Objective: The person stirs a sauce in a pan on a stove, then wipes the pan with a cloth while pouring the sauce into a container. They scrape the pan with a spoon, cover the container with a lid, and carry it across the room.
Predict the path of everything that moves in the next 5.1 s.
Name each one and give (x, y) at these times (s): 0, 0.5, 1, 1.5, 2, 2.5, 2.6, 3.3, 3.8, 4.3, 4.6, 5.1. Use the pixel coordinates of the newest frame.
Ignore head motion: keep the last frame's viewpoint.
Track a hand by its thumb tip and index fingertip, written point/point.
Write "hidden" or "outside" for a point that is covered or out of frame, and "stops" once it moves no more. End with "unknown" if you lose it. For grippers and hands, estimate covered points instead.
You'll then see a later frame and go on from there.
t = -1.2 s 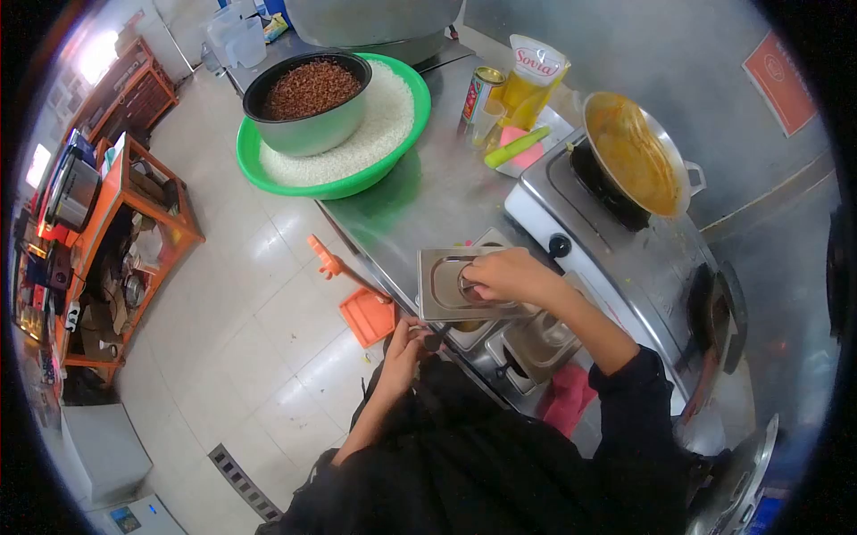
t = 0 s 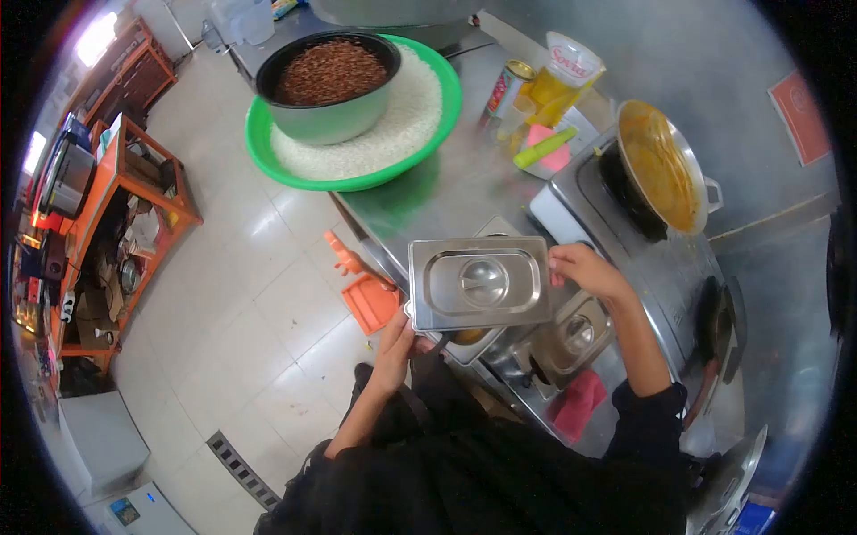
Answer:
rectangular steel lid: (479, 282) (227, 297) (129, 235) (115, 140) (130, 85) (127, 68) (125, 69) (92, 98) (67, 141) (47, 178) (41, 191) (39, 189)
steel sauce container: (469, 338) (221, 356) (123, 271) (107, 159) (125, 95) (125, 73) (123, 74) (93, 98) (68, 139) (49, 176) (42, 190) (41, 190)
dark-handled serving spoon: (438, 346) (195, 364) (110, 283) (97, 172) (116, 106) (118, 82) (116, 83) (89, 105) (66, 144) (47, 180) (40, 194) (40, 194)
left hand: (410, 318)/(419, 293) (173, 317)/(201, 307) (109, 254)/(118, 257) (102, 161)/(106, 158) (117, 98)/(121, 99) (117, 79)/(120, 79) (115, 80)/(118, 79) (86, 109)/(89, 108) (63, 150)/(65, 148) (44, 185)/(46, 184) (38, 199)/(40, 198) (36, 196)/(38, 195)
right hand: (550, 262)/(549, 274) (292, 279)/(294, 290) (152, 211)/(152, 218) (131, 115)/(130, 120) (145, 66)/(143, 69) (138, 54)/(137, 57) (135, 55)/(135, 58) (96, 87)/(96, 89) (69, 133)/(70, 134) (49, 172)/(50, 173) (43, 183)/(43, 185) (42, 179)/(42, 180)

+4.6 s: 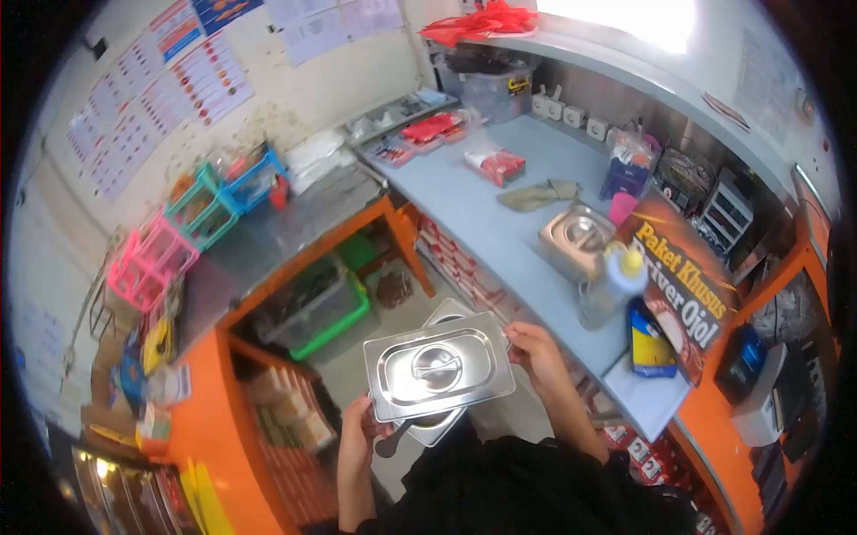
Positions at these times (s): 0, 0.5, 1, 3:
rectangular steel lid: (438, 366) (505, 151) (558, 156) hidden
steel sauce container: (434, 424) (500, 177) (556, 173) hidden
dark-handled serving spoon: (391, 441) (474, 185) (542, 179) hidden
left hand: (363, 393)/(386, 395) (458, 152)/(473, 161) (530, 158)/(537, 163) unknown
right hand: (511, 329)/(502, 334) (553, 144)/(547, 144) (591, 153)/(588, 152) unknown

